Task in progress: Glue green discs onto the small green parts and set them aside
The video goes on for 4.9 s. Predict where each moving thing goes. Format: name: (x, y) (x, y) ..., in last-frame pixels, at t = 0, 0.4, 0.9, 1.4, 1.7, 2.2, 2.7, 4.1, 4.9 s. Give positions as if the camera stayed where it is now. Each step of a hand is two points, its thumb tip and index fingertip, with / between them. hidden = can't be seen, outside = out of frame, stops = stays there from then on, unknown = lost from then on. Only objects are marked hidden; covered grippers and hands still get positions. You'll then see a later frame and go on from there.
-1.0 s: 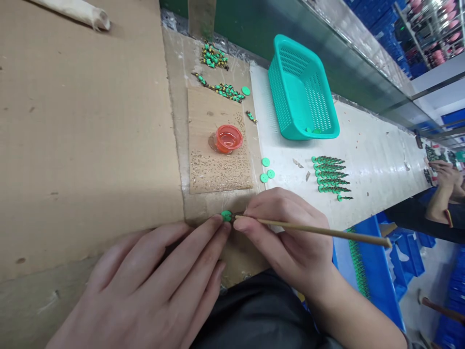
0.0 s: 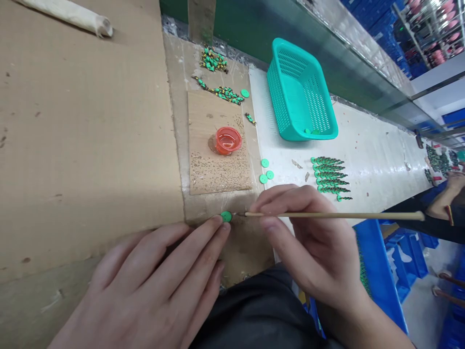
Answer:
thin wooden glue brush: (327, 215) (354, 236) (275, 244) (279, 266) (267, 279) (306, 253) (301, 255) outside (308, 234)
left hand: (208, 277)/(228, 245) (213, 259)/(233, 226) (214, 261)/(233, 240) (212, 265)/(229, 245) (210, 267)/(228, 245) (212, 264)/(229, 244) (217, 264)/(236, 241) unknown
right hand: (262, 223)/(265, 222) (296, 217)/(286, 223) (249, 224)/(238, 231) (253, 236)/(239, 244) (246, 244)/(222, 260) (268, 229)/(272, 238) (262, 234)/(262, 239) outside (297, 237)/(293, 191)

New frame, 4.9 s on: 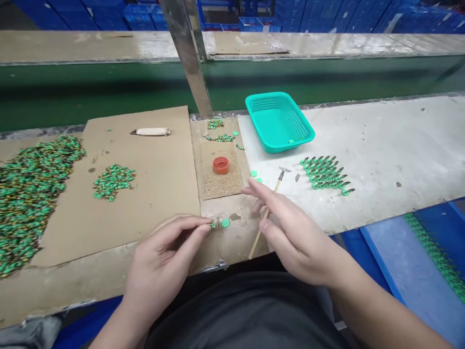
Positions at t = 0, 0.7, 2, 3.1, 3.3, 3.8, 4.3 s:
thin wooden glue brush: (266, 214) (271, 196) (251, 189) (259, 187) (261, 192) (246, 193) (225, 180)
small green and gold part: (214, 224) (221, 221) hidden (224, 220) (226, 219) (226, 223) (227, 224)
left hand: (206, 226)/(207, 228) (216, 222)/(217, 225) (223, 221)/(224, 222) (219, 224)/(223, 218) (224, 225)/(224, 222) (223, 224)/(225, 226) (223, 223)/(224, 227)
right hand: (265, 220)/(242, 185) (257, 205)/(256, 206) (226, 218)/(229, 225) (242, 209)/(248, 217) (241, 214)/(247, 223) (224, 219)/(227, 226) (218, 215)/(226, 224)

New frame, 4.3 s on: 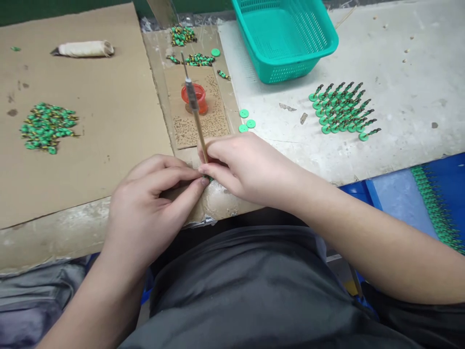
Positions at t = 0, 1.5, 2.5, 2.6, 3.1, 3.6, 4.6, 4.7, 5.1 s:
thin wooden glue brush: (197, 118) (292, 166) (273, 156) (269, 153) (266, 152) (258, 159) (363, 210) (380, 208) (409, 212)
green plastic disc: hidden (201, 218) (228, 182) (228, 182) (228, 183) (226, 186) (285, 156) (293, 153) (359, 131)
small green and gold part: (206, 178) (180, 209) (222, 181) (223, 182) (222, 184) (220, 185) (301, 151) (311, 147) (385, 125)
left hand: (200, 177)/(203, 182) (180, 183)/(193, 203) (218, 185)/(224, 183) stops
right hand: (193, 168)/(206, 178) (251, 176)/(248, 188) (239, 180)/(238, 188) (233, 180)/(230, 187) (229, 182)/(227, 189) (224, 185)/(225, 194) (322, 207)/(314, 211) (340, 205)/(330, 210) (376, 203)/(365, 210)

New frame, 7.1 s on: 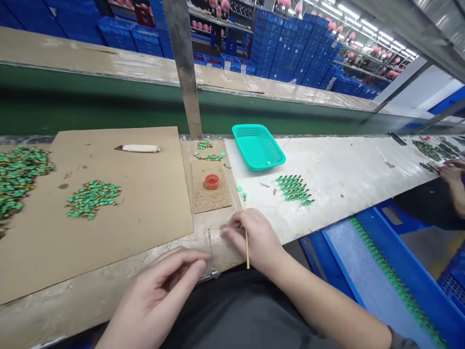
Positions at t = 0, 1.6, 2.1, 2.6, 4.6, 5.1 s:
thin wooden glue brush: (246, 236) (222, 157) (240, 158) (249, 223) (230, 158) (241, 166)
right hand: (229, 226)/(232, 226) (196, 165)/(215, 179) (209, 173)/(219, 185) (213, 227)/(223, 240) (207, 170)/(216, 180) unknown

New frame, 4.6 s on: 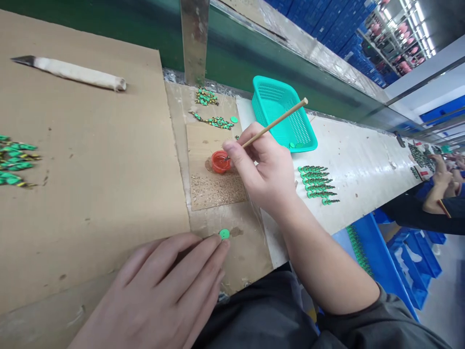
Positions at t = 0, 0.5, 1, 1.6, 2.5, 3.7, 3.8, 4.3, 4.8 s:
thin wooden glue brush: (267, 129) (284, 146) (300, 162) (286, 212) (293, 212) (291, 212) (290, 211) (300, 241) (305, 242)

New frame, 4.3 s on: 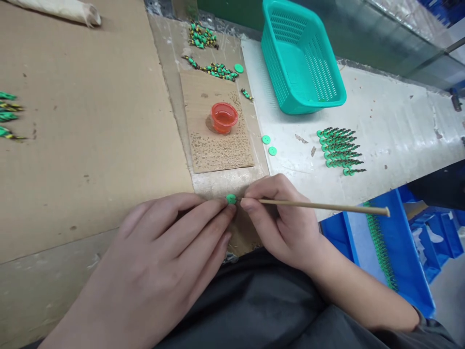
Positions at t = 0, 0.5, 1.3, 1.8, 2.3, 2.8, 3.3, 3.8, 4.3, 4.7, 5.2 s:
thin wooden glue brush: (312, 206) (319, 206) (327, 190) (334, 176) (339, 177) (282, 160) (276, 164) (268, 162) (396, 75) (270, 9) (250, 40)
left hand: (217, 235)/(235, 215) (219, 234)/(237, 214) (222, 234)/(236, 210) (216, 235)/(233, 218) (224, 228)/(239, 217) (222, 230)/(241, 219) (223, 231)/(243, 221) (224, 231)/(241, 223) (225, 232)/(243, 219) (226, 236)/(243, 216) (225, 235)/(242, 215)
right hand: (241, 203)/(247, 210) (250, 204)/(254, 207) (263, 190)/(268, 198) (285, 175)/(285, 189) (297, 176)/(290, 191) (237, 186)/(257, 203) (229, 194)/(249, 213) (238, 197)/(242, 211) (284, 146)/(273, 153) (234, 73)/(247, 92) (226, 84)/(234, 98)

